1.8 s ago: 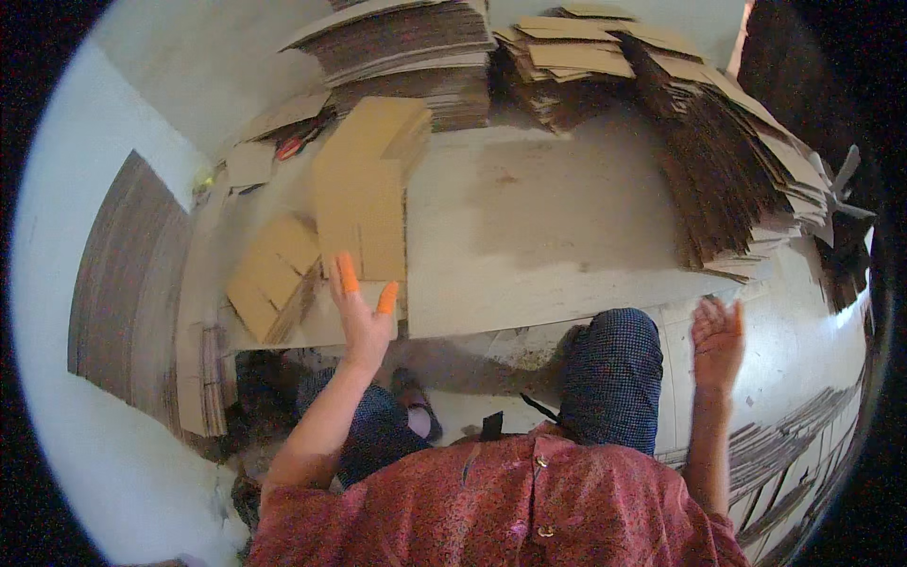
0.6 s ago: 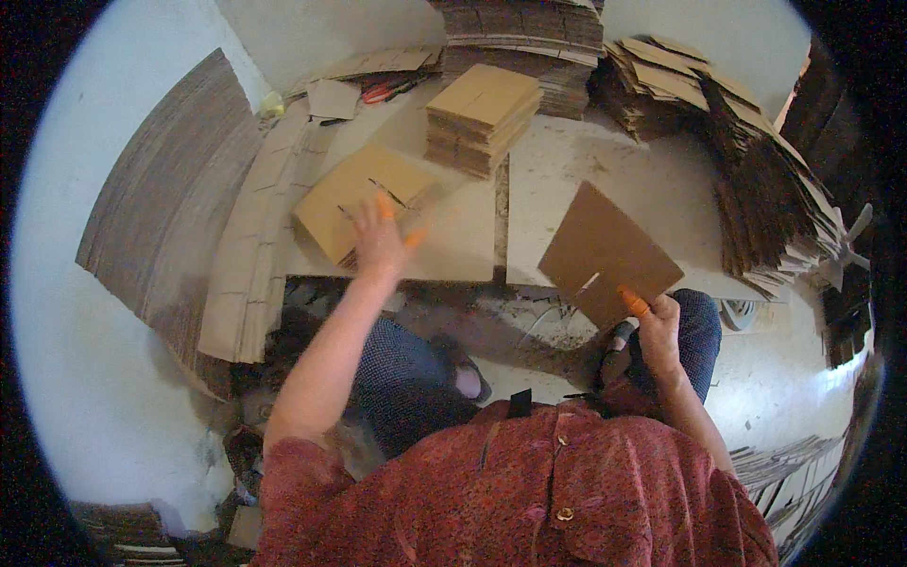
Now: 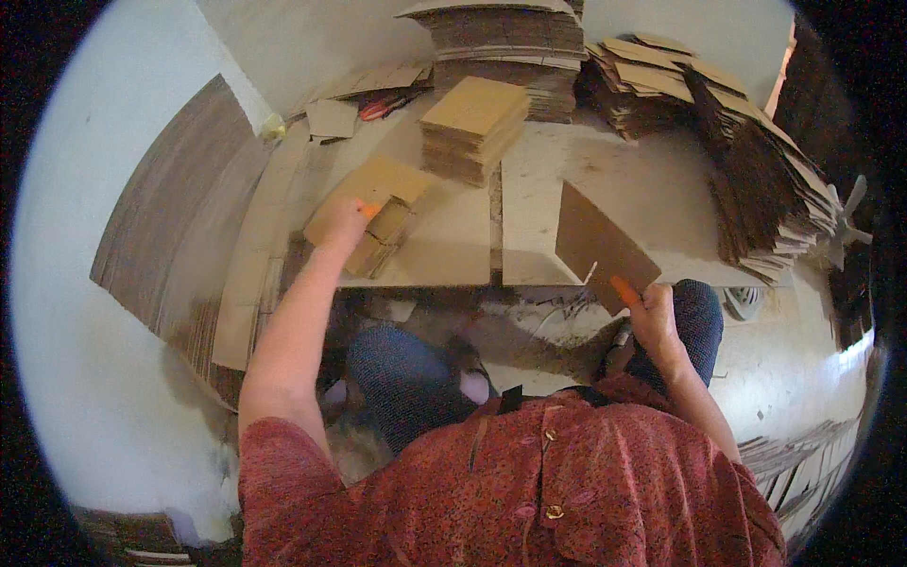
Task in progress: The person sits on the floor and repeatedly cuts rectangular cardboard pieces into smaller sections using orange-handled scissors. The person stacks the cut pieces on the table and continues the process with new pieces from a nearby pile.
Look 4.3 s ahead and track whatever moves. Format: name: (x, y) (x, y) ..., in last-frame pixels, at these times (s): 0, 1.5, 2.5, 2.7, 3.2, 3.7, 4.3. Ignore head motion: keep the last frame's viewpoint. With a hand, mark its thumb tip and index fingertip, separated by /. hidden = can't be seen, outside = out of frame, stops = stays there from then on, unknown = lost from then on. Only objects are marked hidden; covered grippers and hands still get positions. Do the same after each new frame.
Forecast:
single-slot cardboard sheet: (601, 248) (630, 181) (650, 161) (650, 161) (650, 161) (650, 161) (651, 224)
double-slot cardboard sheet: (371, 194) (585, 201) (604, 188) (604, 188) (604, 188) (598, 202) (592, 215)
single-slot cardboard sheet: (473, 106) (470, 107) (460, 88) (449, 83) (447, 83) (667, 115) (691, 147)
left hand: (370, 210)/(363, 213) (459, 149)/(462, 122) (430, 116)/(433, 114) (420, 108)/(423, 100) (417, 97)/(413, 93) (587, 190)/(578, 154) (572, 229)/(569, 219)
right hand: (619, 286)/(623, 289) (634, 216)/(643, 231) (670, 165)/(655, 166) (667, 166)/(648, 159) (660, 162)/(638, 158) (713, 153)/(703, 150) (711, 208)/(714, 218)

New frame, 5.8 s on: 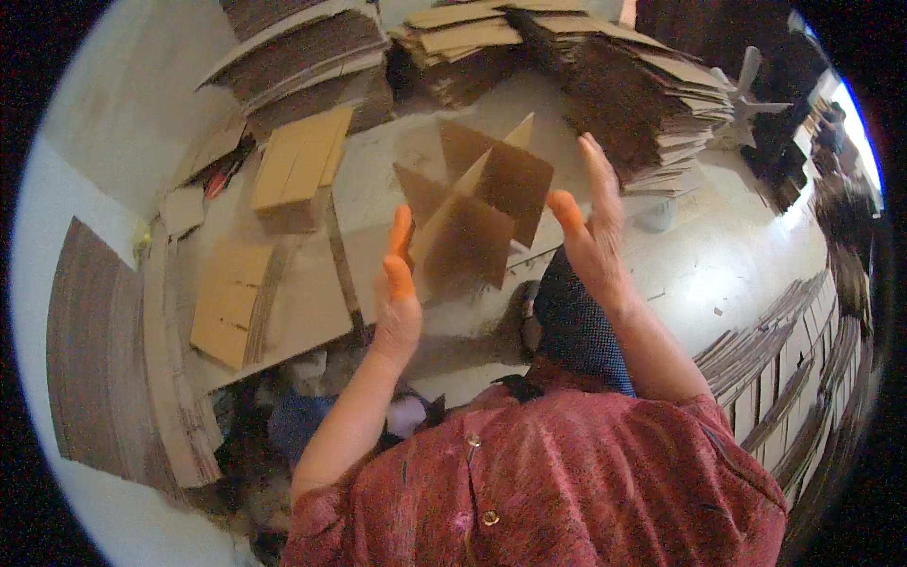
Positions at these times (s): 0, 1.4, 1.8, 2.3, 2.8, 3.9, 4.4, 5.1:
single-slot cardboard sheet: (302, 159) (301, 145) (439, 208) (431, 243) (415, 184) (493, 210) (495, 194) (465, 169)
double-slot cardboard sheet: (231, 301) (231, 301) (231, 301) (216, 308) (302, 327) (454, 253) (477, 251) (439, 203)
left hand: (398, 257)/(414, 215) (270, 185)/(269, 162) (348, 308)/(310, 272) (240, 308)/(236, 312) (331, 279)/(323, 272) (389, 323)/(372, 291) (224, 308)/(215, 276) (307, 184)/(304, 162)
right hand: (542, 197)/(579, 149) (591, 71)/(601, 60) (466, 229)/(460, 223) (459, 278)/(461, 270) (456, 243)/(451, 224) (511, 243)/(506, 237) (517, 226)/(515, 228) (488, 193)/(489, 186)

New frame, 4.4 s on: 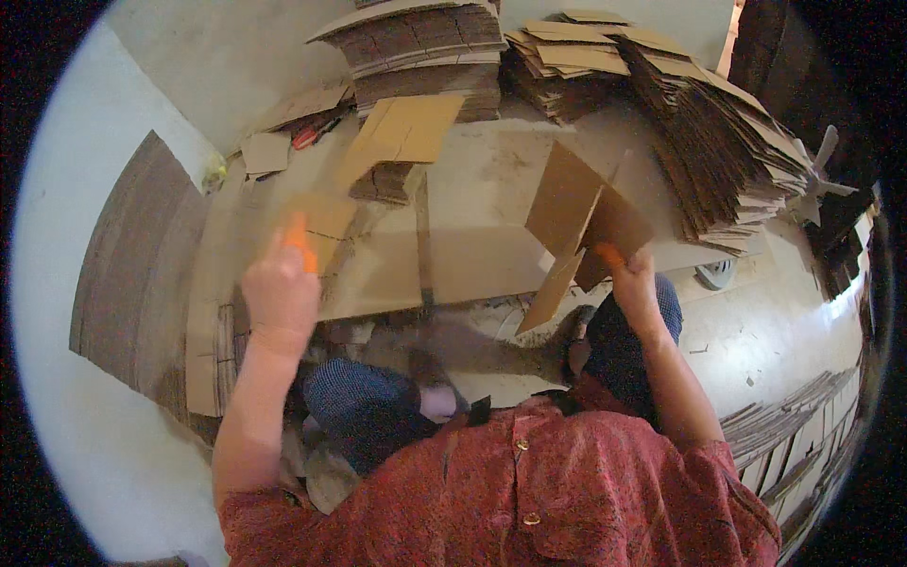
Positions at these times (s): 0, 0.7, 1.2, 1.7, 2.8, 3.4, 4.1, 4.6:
single-slot cardboard sheet: (588, 213) (563, 182) (577, 185) (579, 229) (619, 203) (597, 226) (779, 100) (725, 84)
double-slot cardboard sheet: (570, 258) (538, 209) (555, 209) (541, 222) (579, 211) (598, 218) (779, 100) (725, 84)
single-slot cardboard sheet: (405, 129) (396, 127) (415, 95) (658, 134) (570, 240) (597, 242) (779, 100) (725, 84)
single-slot cardboard sheet: hidden hidden hidden (429, 118) (429, 118) (429, 118) (429, 118) (398, 120)
left hand: (305, 253)/(304, 219) (402, 160)/(403, 139) (397, 122)/(390, 109) (532, 255)/(524, 223) (544, 261)/(536, 237) (589, 275)/(596, 248) (522, 316)/(526, 293) (408, 165)/(401, 147)
right hand: (600, 247)/(597, 249) (578, 211)/(579, 205) (635, 196)/(652, 172) (673, 180)/(669, 165) (579, 272)/(583, 260) (590, 258)/(582, 241) (746, 101)/(740, 82) (737, 129)/(753, 106)

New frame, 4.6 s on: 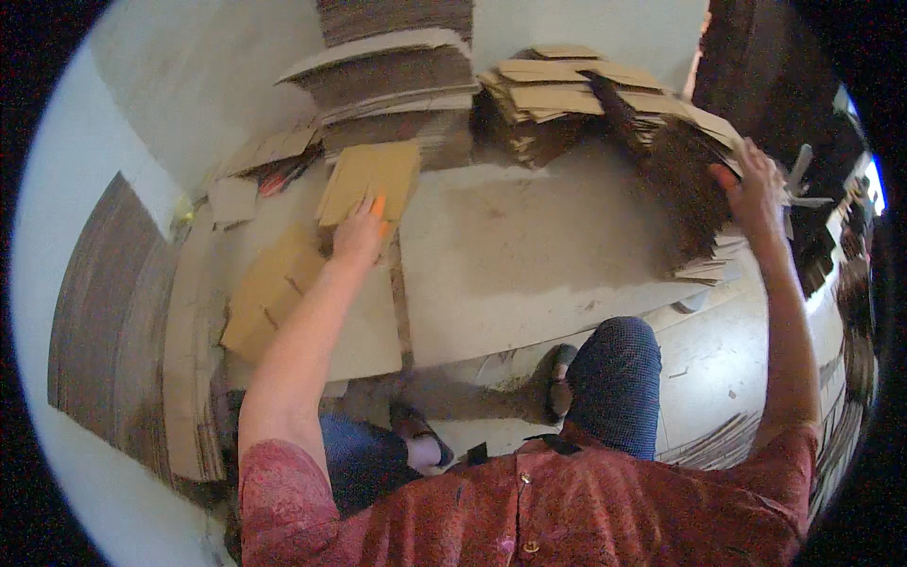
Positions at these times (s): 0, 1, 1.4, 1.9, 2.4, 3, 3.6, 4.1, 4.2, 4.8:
single-slot cardboard sheet: (368, 181) (488, 319) (503, 321) (500, 293) (535, 267) (525, 251) (538, 242) (532, 277) (530, 286) (546, 288)
double-slot cardboard sheet: (269, 295) (269, 295) (271, 303) (408, 371) (497, 300) (480, 281) (483, 249) (459, 245) (459, 245) (515, 266)
single-slot cardboard sheet: hidden (357, 180) (357, 180) (357, 180) (357, 180) (366, 174) (505, 140) (613, 203) (596, 181) (603, 174)
left hand: (377, 222)/(369, 202) (401, 352)/(385, 316) (293, 318)/(285, 321) (419, 321)/(422, 311) (397, 246)/(374, 209) (367, 206)/(359, 193) (438, 218)/(460, 173) (466, 274)/(408, 232) (451, 263)/(400, 226) (494, 285)/(487, 277)
right hand: (713, 170)/(730, 144) (539, 312)/(528, 309) (528, 340)/(536, 337) (515, 326)/(513, 306) (535, 300)/(539, 306) (537, 269)/(543, 271) (561, 256)/(576, 249) (622, 250)/(616, 242) (600, 238)/(596, 229) (598, 239)/(594, 227)

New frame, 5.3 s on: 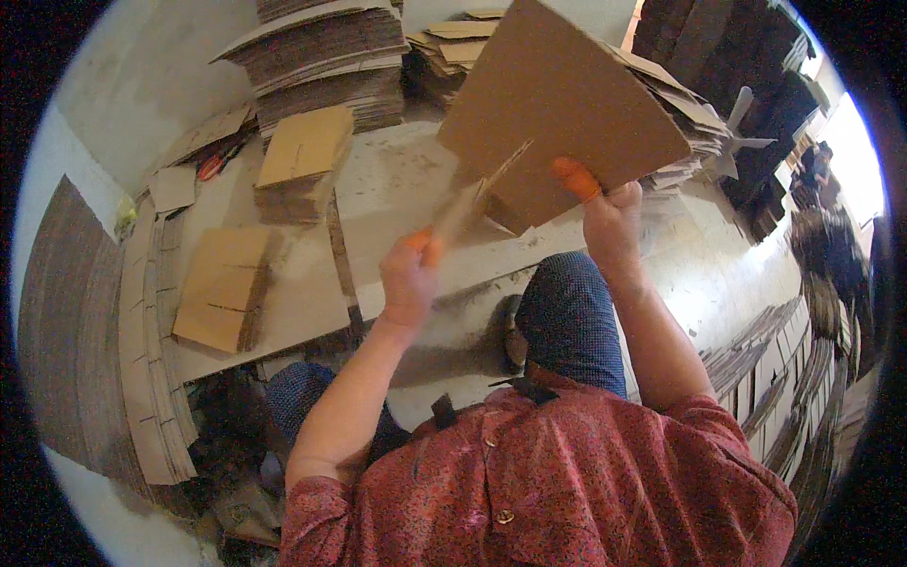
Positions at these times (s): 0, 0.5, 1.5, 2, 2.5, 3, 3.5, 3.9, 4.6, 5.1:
single-slot cardboard sheet: (502, 215) (520, 204) (557, 183) (535, 215) (672, 30) (661, 73) (647, 66) hidden hidden hidden
double-slot cardboard sheet: (462, 213) (467, 230) (511, 192) (530, 207) (670, 30) (661, 73) (647, 66) hidden hidden hidden
single-slot cardboard sheet: (560, 116) (531, 162) (505, 220) (523, 229) (668, 30) (661, 73) (647, 66) hidden hidden hidden
single-slot cardboard sheet: (305, 145) (305, 145) (305, 145) (305, 145) (305, 145) (305, 145) (303, 142) (300, 127) (478, 241) (443, 231)
double-slot cardboard sheet: (221, 286) (221, 286) (221, 286) (221, 286) (221, 286) (221, 286) (221, 286) (221, 284) (221, 281) (242, 253)
left hand: (435, 244)/(430, 235) (440, 251)/(436, 244) (460, 255)/(455, 247) (533, 278)/(513, 223) (511, 292)/(508, 258) (427, 255)/(423, 230) (305, 183)/(303, 157) (296, 153)/(296, 145) (254, 296)/(236, 296) (234, 260)/(227, 271)
right hand: (560, 172)/(556, 162) (537, 212)/(534, 206) (522, 242)/(528, 236) (549, 209)/(537, 194) (694, 120)/(690, 69) (656, 104)/(671, 97) (520, 257)/(522, 229) (479, 290)/(473, 274) (500, 267)/(492, 260) (474, 275)/(467, 260)

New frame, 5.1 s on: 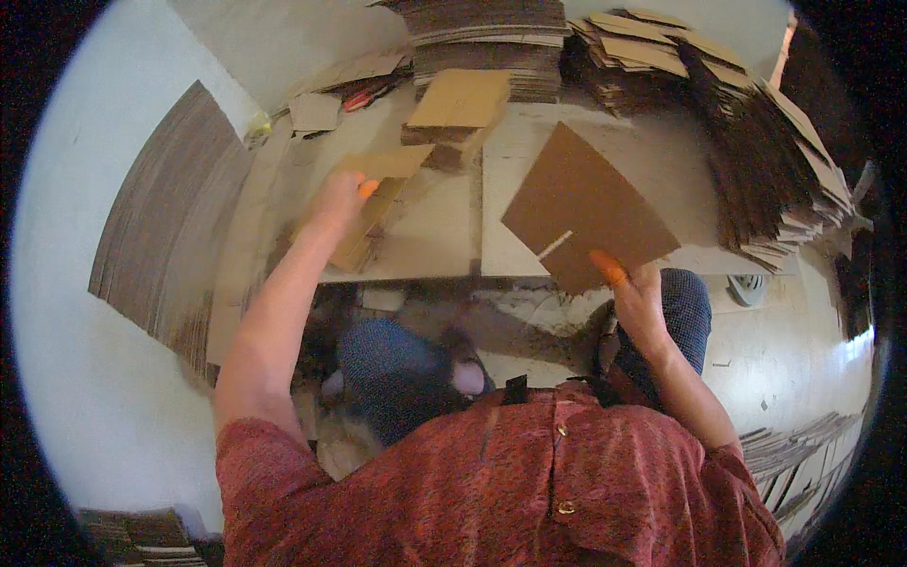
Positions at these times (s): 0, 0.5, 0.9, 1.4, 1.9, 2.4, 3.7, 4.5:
single-slot cardboard sheet: (584, 208) (631, 157) (586, 201) (611, 170) (624, 146) (624, 146) (616, 225) hidden
double-slot cardboard sheet: (380, 181) (491, 236) (543, 230) (562, 187) (571, 174) (571, 174) (563, 222) (598, 233)
single-slot cardboard sheet: (459, 98) (459, 98) (459, 98) (461, 96) (439, 85) (430, 75) (662, 123) (635, 182)
left hand: (371, 185)/(361, 193) (509, 204)/(505, 211) (535, 181)/(524, 180) (455, 127)/(454, 114) (434, 110)/(434, 100) (395, 92)/(402, 89) (540, 229)/(535, 217) (570, 253)/(570, 246)
right hand: (600, 260)/(597, 244) (629, 224)/(624, 212) (598, 238)/(601, 250) (630, 209)/(636, 194) (667, 217)/(666, 190) (642, 202)/(623, 192) (699, 211)/(701, 213) (676, 244)/(674, 237)

